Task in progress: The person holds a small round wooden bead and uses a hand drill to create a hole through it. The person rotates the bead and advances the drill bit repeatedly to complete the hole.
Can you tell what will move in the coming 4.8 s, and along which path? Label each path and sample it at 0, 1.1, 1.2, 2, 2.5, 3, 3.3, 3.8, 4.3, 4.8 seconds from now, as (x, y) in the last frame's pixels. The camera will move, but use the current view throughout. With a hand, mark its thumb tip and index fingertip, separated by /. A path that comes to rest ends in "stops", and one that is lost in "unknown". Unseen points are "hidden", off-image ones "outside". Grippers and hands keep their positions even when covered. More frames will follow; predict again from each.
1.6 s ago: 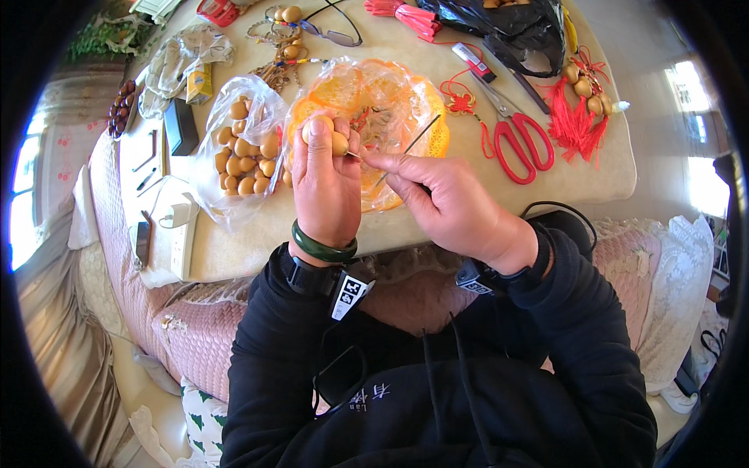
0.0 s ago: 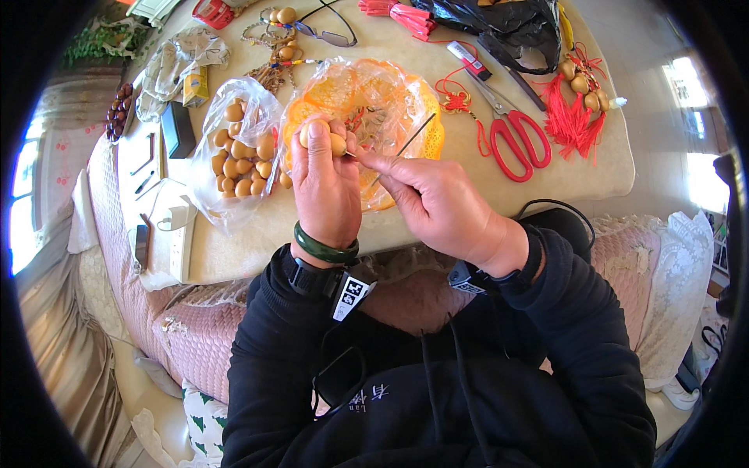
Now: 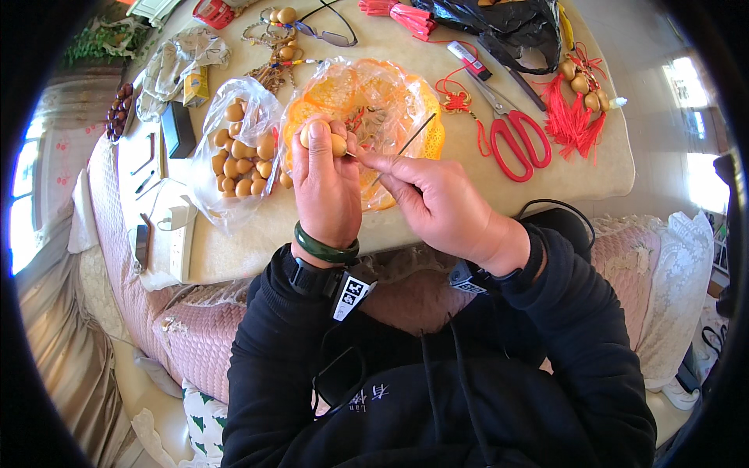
small tan gourd-shaped wooden bead: (324, 140) (312, 129) (315, 130) (321, 137) (318, 138) (310, 130) (313, 130) (314, 131) (322, 136) (321, 142)
left hand: (317, 124)/(329, 121) (297, 116)/(315, 112) (299, 115)/(317, 113) (312, 121)/(327, 114) (309, 121)/(324, 119) (292, 115)/(309, 111) (297, 116)/(314, 115) (297, 117)/(313, 113) (307, 123)/(323, 118) (310, 128)/(324, 125)
right hand: (390, 183)/(371, 160) (389, 179)/(365, 153) (389, 177)/(366, 153) (390, 180)/(367, 158) (377, 175)/(357, 150) (388, 177)/(365, 155) (384, 177)/(362, 151) (386, 179)/(364, 152) (387, 180)/(368, 156) (384, 179)/(366, 161)

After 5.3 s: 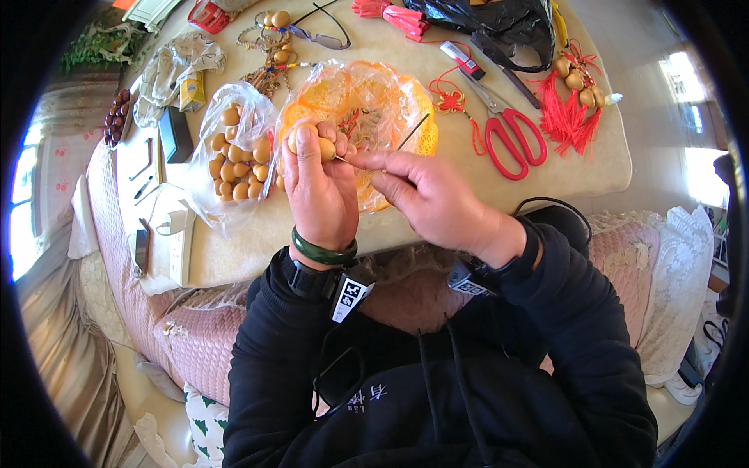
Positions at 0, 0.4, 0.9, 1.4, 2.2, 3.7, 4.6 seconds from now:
small tan gourd-shaped wooden bead: (314, 145) (311, 145) (313, 144) (313, 144) (313, 133) (300, 139) (302, 140)
left hand: (304, 130)/(317, 126) (302, 130)/(317, 127) (302, 129)/(314, 128) (304, 129)/(317, 125) (307, 117)/(320, 107) (294, 124)/(296, 113) (300, 128)/(303, 114)
right hand: (378, 189)/(361, 171) (372, 185)/(353, 164) (369, 182)/(357, 158) (370, 180)/(355, 156) (379, 173)/(363, 149) (372, 177)/(356, 150) (373, 178)/(356, 168)

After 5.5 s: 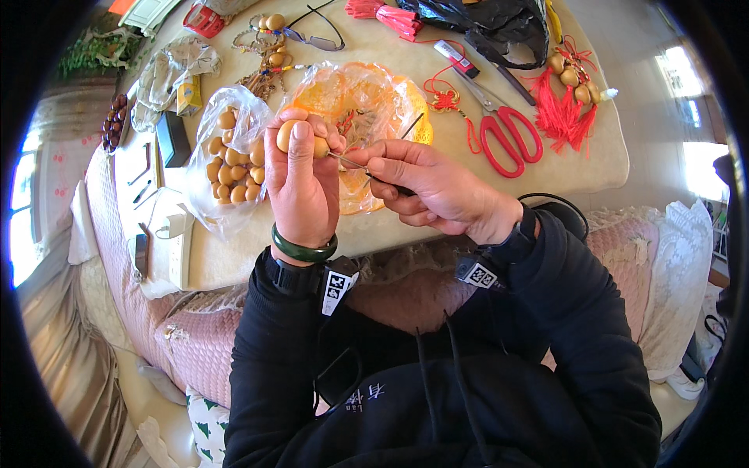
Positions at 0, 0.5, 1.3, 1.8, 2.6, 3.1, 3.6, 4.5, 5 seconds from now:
right hand: (376, 167)/(355, 171) (362, 174)/(351, 157) (373, 181)/(358, 166) (372, 170)/(353, 159) (363, 172)/(351, 154) (369, 178)/(355, 166) (373, 181)/(359, 173) (379, 183)/(362, 171) (374, 177)/(359, 162)

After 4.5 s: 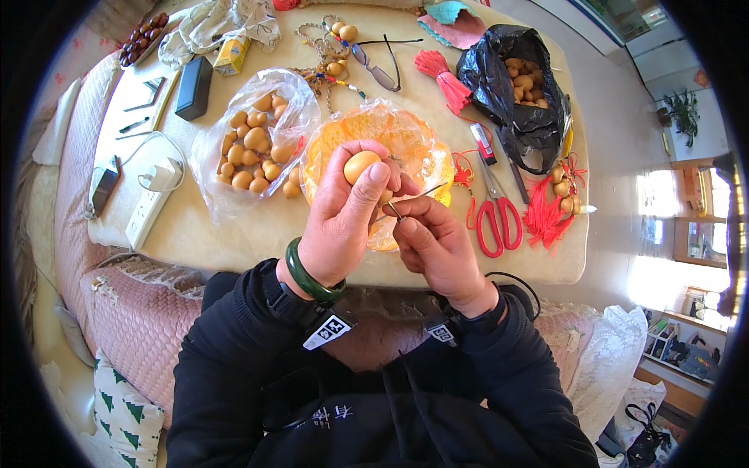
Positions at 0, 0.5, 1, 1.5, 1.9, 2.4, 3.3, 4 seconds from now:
small tan gourd-shaped wooden bead: (367, 174) (366, 173) (351, 162) (357, 167) (361, 172) (370, 179) (359, 181) (372, 193)
black-handled hand drill: (403, 221) (405, 217) (402, 218) (405, 222) (398, 222) (403, 227) (403, 235) (410, 236)
left hand: (378, 168)/(387, 155) (377, 166)/(385, 154) (354, 146)/(365, 134) (361, 153)/(377, 144) (364, 156)/(377, 148) (378, 172)/(388, 157) (372, 178)/(376, 156) (386, 194)/(392, 169)
right hand: (404, 229)/(392, 213) (401, 223)/(393, 204) (398, 219)/(386, 205) (398, 229)/(394, 216) (402, 216)/(390, 207) (401, 236)/(389, 226) (399, 243)/(387, 224) (403, 246)/(396, 231)

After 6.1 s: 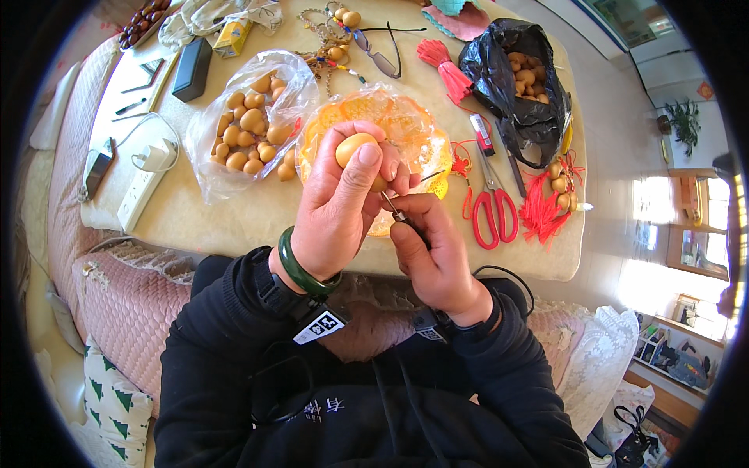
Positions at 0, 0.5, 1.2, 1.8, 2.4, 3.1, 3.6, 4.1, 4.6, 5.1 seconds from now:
small tan gourd-shaped wooden bead: (359, 158) (367, 164) (368, 172) (366, 172) (350, 155) (367, 174) (366, 172) (365, 172) (353, 160) (366, 172)
left hand: (365, 146)/(381, 132) (377, 156)/(388, 142) (383, 166)/(389, 147) (375, 164)/(385, 147) (351, 139)/(368, 129) (379, 170)/(389, 152) (379, 170)/(386, 149) (376, 165)/(386, 146) (357, 146)/(376, 129) (378, 167)/(389, 151)

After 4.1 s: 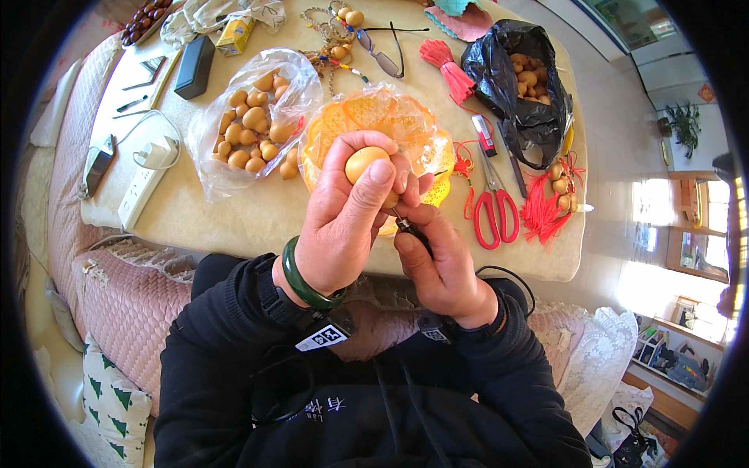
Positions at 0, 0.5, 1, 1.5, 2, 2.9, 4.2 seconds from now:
small tan gourd-shaped wooden bead: (370, 171) (358, 158) (371, 171) (376, 176) (369, 171) (372, 176) (343, 127)
black-handled hand drill: (407, 227) (406, 230) (408, 232) (410, 233) (408, 229) (407, 236) (437, 199)
left hand: (381, 164)/(390, 145) (362, 145)/(381, 128) (383, 165)/(394, 150) (389, 172)/(399, 156) (376, 162)/(388, 146) (386, 175)/(396, 156) (334, 110)/(355, 100)
right hand: (397, 243)/(392, 207) (394, 242)/(387, 211) (396, 242)/(393, 212) (396, 243)/(398, 213) (397, 244)/(390, 207) (397, 247)/(398, 219) (441, 190)/(418, 171)

